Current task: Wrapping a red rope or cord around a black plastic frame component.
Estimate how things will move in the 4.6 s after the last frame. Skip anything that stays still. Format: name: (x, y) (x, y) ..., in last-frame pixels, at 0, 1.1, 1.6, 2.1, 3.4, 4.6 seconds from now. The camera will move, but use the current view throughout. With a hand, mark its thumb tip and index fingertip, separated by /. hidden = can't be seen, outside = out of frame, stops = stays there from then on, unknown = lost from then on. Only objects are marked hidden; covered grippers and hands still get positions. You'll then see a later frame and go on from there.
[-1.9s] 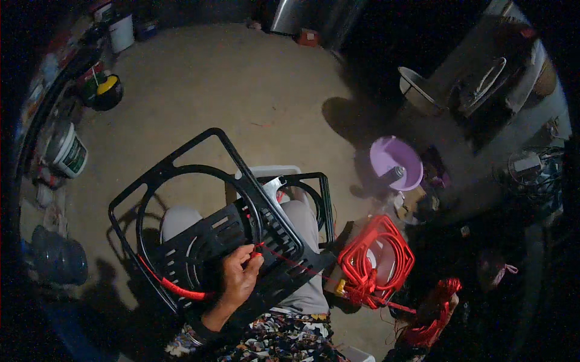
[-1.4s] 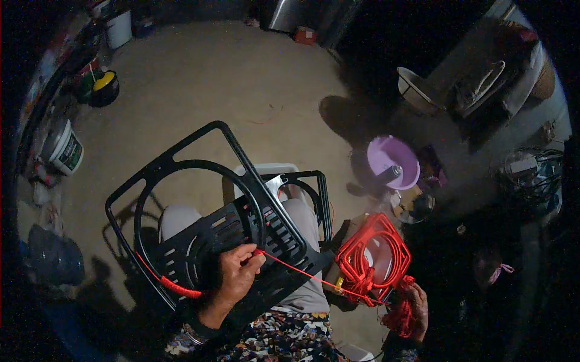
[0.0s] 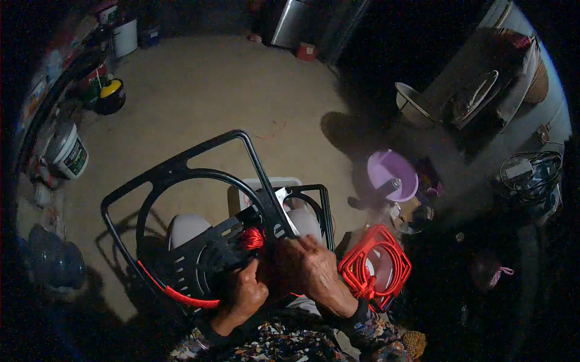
black plastic frame with ring: (201, 228) (209, 233) (210, 232) (201, 228) (211, 228) (216, 228)
bundle of red cord: (256, 244) (420, 303) (359, 291) (292, 261) (258, 227) (334, 277)
left hand: (259, 277)/(260, 263) (265, 268)/(259, 259) (267, 268)/(259, 259) (261, 269)/(258, 258) (263, 278)/(261, 275) (274, 270)/(266, 260)
right hand: (290, 259)/(285, 245) (427, 279)/(419, 271) (357, 281)/(356, 274) (288, 260)/(280, 238) (265, 231)/(258, 215) (333, 270)/(331, 258)

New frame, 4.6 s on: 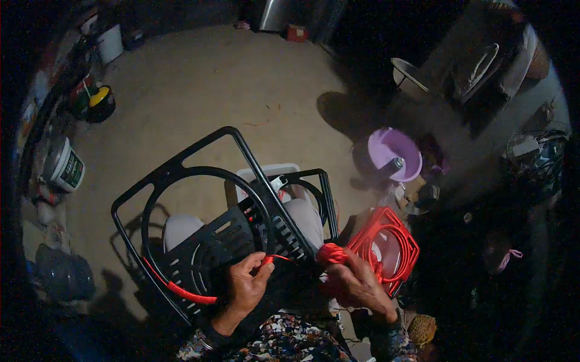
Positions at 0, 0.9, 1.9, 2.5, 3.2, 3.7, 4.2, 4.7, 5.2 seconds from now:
black plastic frame with ring: (210, 226) (192, 223) (209, 229) (215, 228) (211, 227) (206, 229) (209, 228) (207, 228) (214, 232)
bundle of red cord: (335, 271) (261, 236) (279, 237) (378, 294) (354, 279) (286, 256) (294, 262) (265, 244) (276, 277)
left hand: (273, 266)/(265, 256) (265, 271)/(263, 258) (261, 269)/(258, 260) (271, 267)/(266, 252) (273, 269)/(268, 261) (266, 264)/(262, 258) (269, 262)/(265, 260) (261, 268)/(260, 260) (263, 276)/(262, 270)
right hand: (334, 265)/(332, 252) (281, 251)/(282, 238) (305, 202)/(290, 199) (386, 276)/(387, 268) (352, 268)/(350, 255) (295, 259)/(285, 238) (299, 268)/(303, 254) (284, 256)/(281, 225) (267, 237)/(264, 221)

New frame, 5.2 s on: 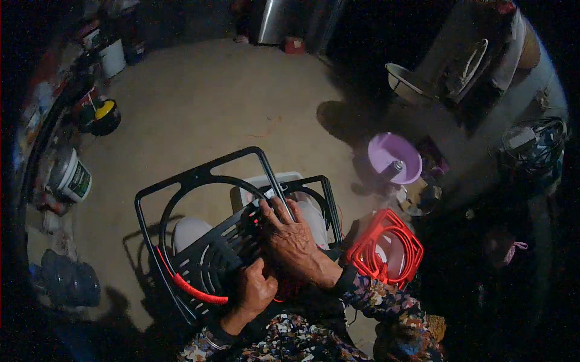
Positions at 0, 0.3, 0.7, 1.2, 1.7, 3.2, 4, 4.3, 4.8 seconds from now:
black plastic frame with ring: (220, 235) (217, 235) (220, 235) (220, 235) (228, 233) (224, 233) (219, 234) (207, 230) (218, 226)
bundle of red cord: (281, 276) (279, 272) (241, 241) (283, 227) (367, 294) (318, 273) (298, 263) (279, 266) (288, 285)
left hand: (268, 276)/(267, 270) (267, 277)/(262, 273) (264, 280)/(256, 280) (264, 271)/(260, 262) (279, 266)/(272, 257) (283, 268)/(276, 279) (276, 268)/(264, 274) (263, 279)/(264, 274) (269, 284)/(266, 278)
right hand: (271, 238)/(267, 223) (261, 239)/(251, 223) (255, 237)/(246, 219) (284, 212)/(272, 198) (364, 285)/(354, 277) (321, 279)/(321, 262) (303, 276)/(305, 257) (286, 260)/(286, 237) (284, 249)/(279, 235)

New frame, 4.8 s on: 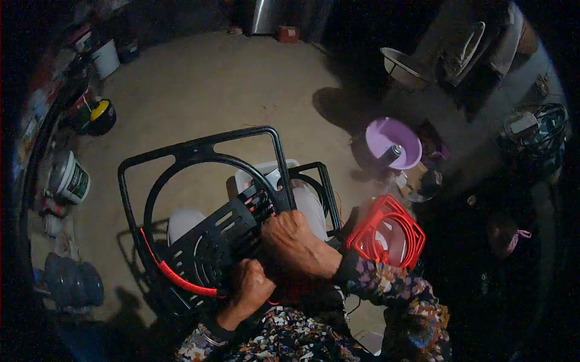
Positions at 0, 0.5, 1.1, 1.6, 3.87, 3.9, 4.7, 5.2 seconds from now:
black plastic frame with ring: (210, 217) (214, 225) (212, 225) (212, 224) (208, 229) (210, 228) (210, 230) (210, 223)
bundle of red cord: (281, 276) (245, 229) (264, 224) (354, 270) (233, 222) (232, 218) (296, 202) (355, 274)
left hand: (263, 275)/(260, 269) (266, 271)/(259, 276) (267, 262)/(258, 266) (265, 249)/(270, 255) (262, 271)/(254, 273) (263, 271)/(255, 273) (267, 251)/(263, 252) (266, 245)/(272, 250)
right hand: (276, 238)/(270, 225) (243, 224)/(237, 215) (264, 189)/(253, 184) (349, 256)/(344, 253) (252, 236)/(248, 228) (250, 234)/(245, 225) (290, 194)/(284, 186) (360, 284)/(356, 268)

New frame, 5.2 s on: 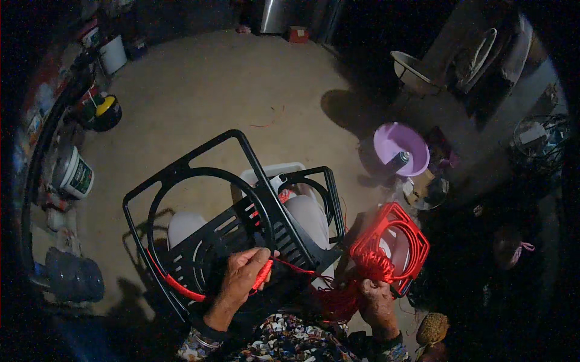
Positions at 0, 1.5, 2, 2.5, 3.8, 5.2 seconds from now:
black plastic frame with ring: (213, 228) (204, 227) (187, 221) (212, 226) (208, 238) (208, 235)
bundle of red cord: (358, 285) (297, 268) (271, 246) (261, 244) (231, 234) (421, 179)
left hand: (268, 253)/(274, 258) (268, 263)/(263, 267) (269, 263)/(266, 246) (268, 266)/(271, 248) (257, 273)/(249, 259) (261, 264)/(256, 260)
right hand: (363, 295)/(360, 280) (309, 288)/(307, 258) (283, 259)/(285, 246) (288, 261)/(286, 242) (249, 235)/(244, 220) (445, 147)/(426, 138)

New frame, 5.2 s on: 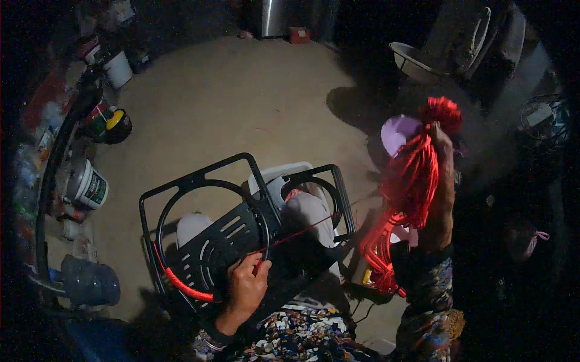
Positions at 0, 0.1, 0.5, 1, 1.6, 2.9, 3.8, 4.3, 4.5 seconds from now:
black plastic frame with ring: (213, 235) (214, 236) (214, 237) (217, 229) (203, 226) (208, 224) (233, 229) stops
bundle of red cord: (417, 167) (410, 158) (479, 202) (450, 271) (306, 275) (279, 275) (292, 289) (279, 247) (268, 228)
left hand: (265, 263)/(259, 258) (262, 263)/(258, 260) (262, 255)/(252, 247) (269, 252)/(275, 260) (269, 254)/(262, 264) (266, 264)/(264, 248) (277, 281)/(273, 283) (280, 273)/(277, 262) (279, 273)/(274, 262)
right hand: (440, 130)/(418, 124) (436, 115)/(410, 109) (482, 233)/(469, 215) (465, 258)/(455, 240) (313, 287)/(313, 259) (314, 250)/(308, 236) (271, 250)/(276, 244) (260, 218)/(272, 200) (275, 235)/(277, 222)

